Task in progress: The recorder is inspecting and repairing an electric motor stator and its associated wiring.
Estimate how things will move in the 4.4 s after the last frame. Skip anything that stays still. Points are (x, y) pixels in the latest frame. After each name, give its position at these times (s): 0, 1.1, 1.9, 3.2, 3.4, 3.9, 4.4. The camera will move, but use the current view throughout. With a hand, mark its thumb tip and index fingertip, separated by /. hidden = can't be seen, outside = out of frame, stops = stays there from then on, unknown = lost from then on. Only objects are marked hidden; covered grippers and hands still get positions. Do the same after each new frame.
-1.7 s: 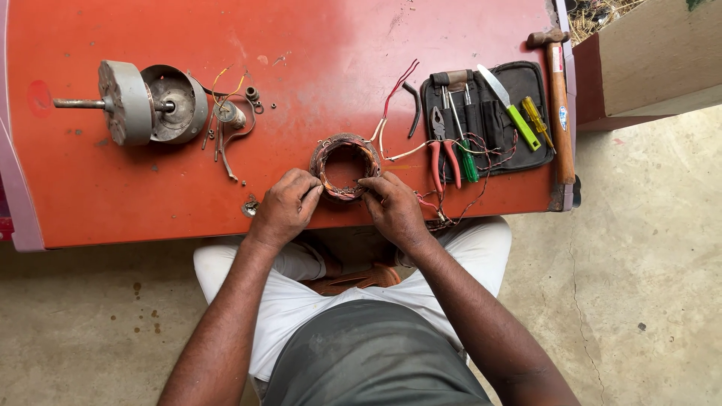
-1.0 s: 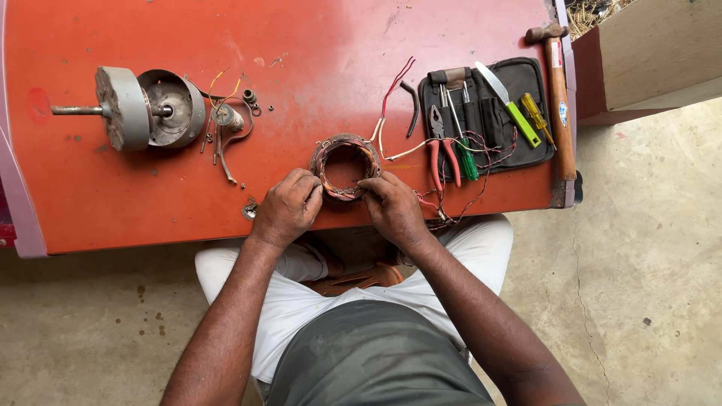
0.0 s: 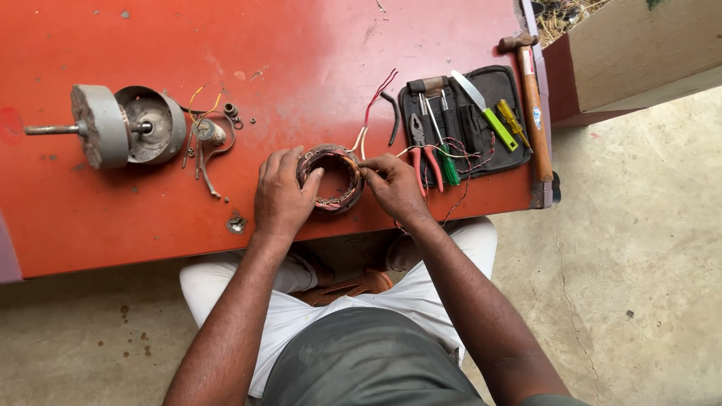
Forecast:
bundle of white-sleeved red lead wires: (368, 132) (389, 168) (384, 173) (385, 169) (386, 173) (390, 177) (397, 167)
left hand: (323, 175)/(303, 153) (346, 204)/(323, 139) stops
right hand: (366, 168)/(363, 162) (348, 162)/(346, 160) (350, 161)/(352, 163) (365, 178)/(359, 166) (356, 196)/(355, 182) (358, 192)/(362, 184) (379, 186)/(379, 185)

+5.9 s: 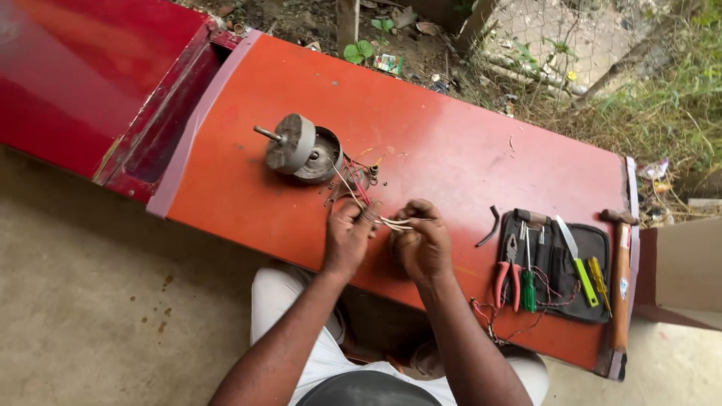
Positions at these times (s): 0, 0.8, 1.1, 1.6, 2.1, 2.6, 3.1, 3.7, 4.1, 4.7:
copper-wound motor stator ring: hidden (412, 239) (412, 239) (412, 239) (418, 232) (411, 220) (372, 213) (366, 223) (398, 214) (412, 232)
bundle of white-sleeved red lead wires: (376, 217) (311, 173) (314, 177) (322, 175) stops
left hand: (376, 205)/(378, 217) (304, 200)/(300, 192) (299, 192)/(296, 185) (303, 196)/(298, 190) (423, 274)/(428, 251) (421, 245)/(420, 233) (374, 232)/(378, 215) (364, 238)/(369, 223) (400, 225)/(408, 210) (405, 246)/(411, 228)
right hand: (413, 219)/(413, 207) (312, 181)/(311, 187) (309, 193)/(318, 180) (338, 225)/(350, 197) (450, 266)/(455, 254) (445, 263)/(445, 251) (448, 263)/(453, 243) (401, 306)/(380, 295) (399, 257)/(383, 233) (442, 246)/(446, 234)

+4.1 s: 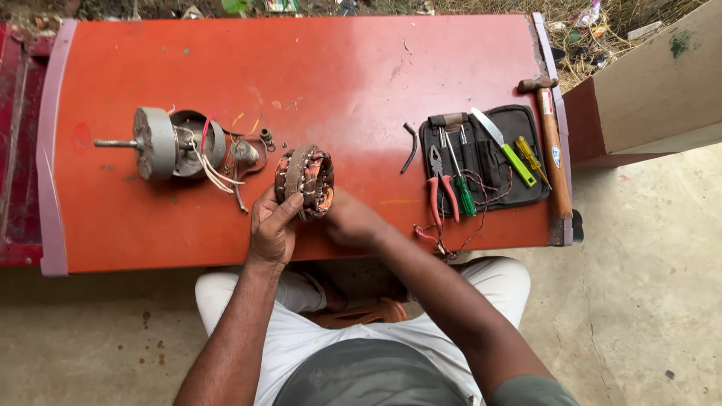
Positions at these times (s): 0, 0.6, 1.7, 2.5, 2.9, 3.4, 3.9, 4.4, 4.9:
copper-wound motor stator ring: (305, 183) (333, 195) (344, 198) (341, 204) (356, 173) (356, 41) (357, 51) (365, 62) (349, 121)
left hand: (299, 196)/(306, 176) (323, 213)/(326, 192) (326, 191)/(315, 177) (326, 202)/(314, 184) (318, 187)/(311, 172) (346, 177)/(333, 160) (350, 182)/(337, 165) (349, 184)/(337, 168) (332, 162)/(318, 146)
right hand: (328, 224)/(303, 206) (367, 199)/(370, 183) (361, 196)/(372, 186) (355, 228)/(360, 196) (373, 197)/(364, 183) (351, 63)/(356, 45) (348, 62)/(352, 49) (356, 79)/(363, 63) (378, 125)/(361, 125)

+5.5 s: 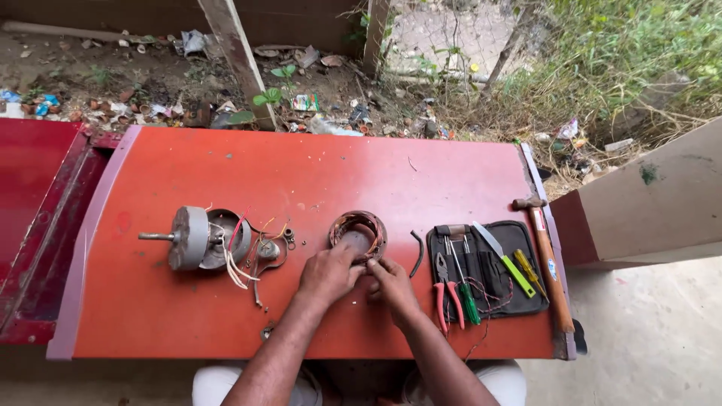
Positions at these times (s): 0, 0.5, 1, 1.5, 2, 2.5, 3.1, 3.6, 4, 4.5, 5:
copper-wound motor stator ring: (358, 237) (353, 242) (360, 210) (360, 145) (361, 142) (366, 146) (355, 271) (364, 283) (373, 287) (369, 275) (371, 273)
left hand: (364, 268)/(354, 252) (352, 280)/(348, 264) (361, 241)/(359, 227) (369, 171)/(363, 156) (370, 168)/(366, 155) (372, 174)/(365, 161) (356, 309)/(352, 293) (329, 314)/(323, 288) (350, 263)/(354, 234) (388, 183)/(383, 149) (425, 207)/(429, 173)
right hand: (376, 257)/(364, 262) (370, 292)/(377, 290) (368, 300)/(376, 298) (375, 314)/(380, 311) (371, 313)/(378, 313) (365, 308)/(373, 306) (369, 270)/(384, 253) (384, 280)/(390, 266) (394, 282)/(396, 263) (391, 273)/(394, 255) (391, 271)/(395, 253)

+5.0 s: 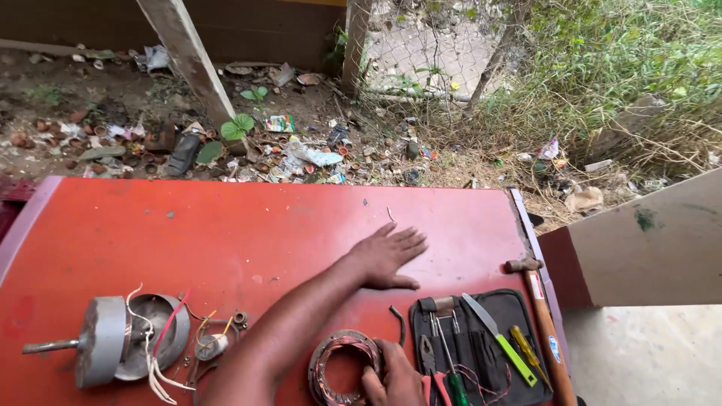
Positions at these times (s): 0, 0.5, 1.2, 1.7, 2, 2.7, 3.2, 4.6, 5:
copper-wound motor stator ring: (346, 369) (341, 367) (342, 370) (331, 373) (331, 389) (323, 394) (334, 395) (334, 370) (336, 376)
left hand: (412, 278)/(416, 233) (268, 194)/(250, 169) outside outside/(332, 394) outside/(330, 404) (308, 396)/(315, 389) (287, 403)/(307, 388) (313, 368)/(305, 332) (311, 368)/(313, 331)
right hand: (371, 367)/(377, 339) (365, 360)/(372, 336) (360, 364)/(368, 340) (359, 392)/(360, 358) outside/(344, 357) outside/(326, 403) outside (352, 354)/(361, 335) (355, 370)/(362, 354)

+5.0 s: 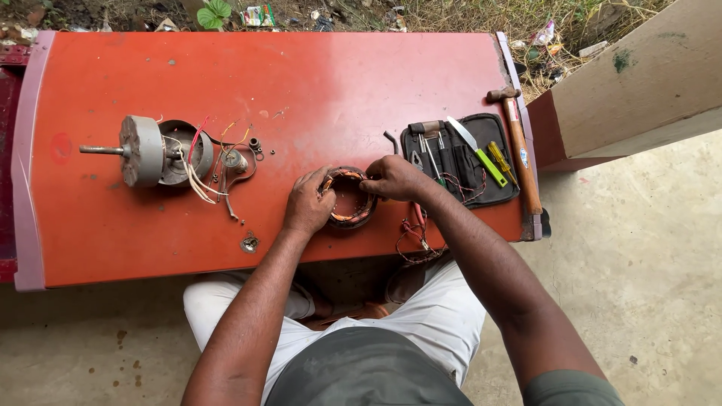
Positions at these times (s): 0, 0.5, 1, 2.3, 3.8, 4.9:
left hand: (327, 192)/(327, 166) (328, 193)/(329, 168) (331, 195)/(320, 176) (330, 208)/(314, 186) (340, 201)/(324, 199) (338, 211)/(326, 208)
right hand: (363, 187)/(368, 182) (364, 188)/(367, 181) (360, 189)/(366, 182) (360, 205)/(375, 192) (367, 199)/(371, 183) (370, 199)/(372, 181)

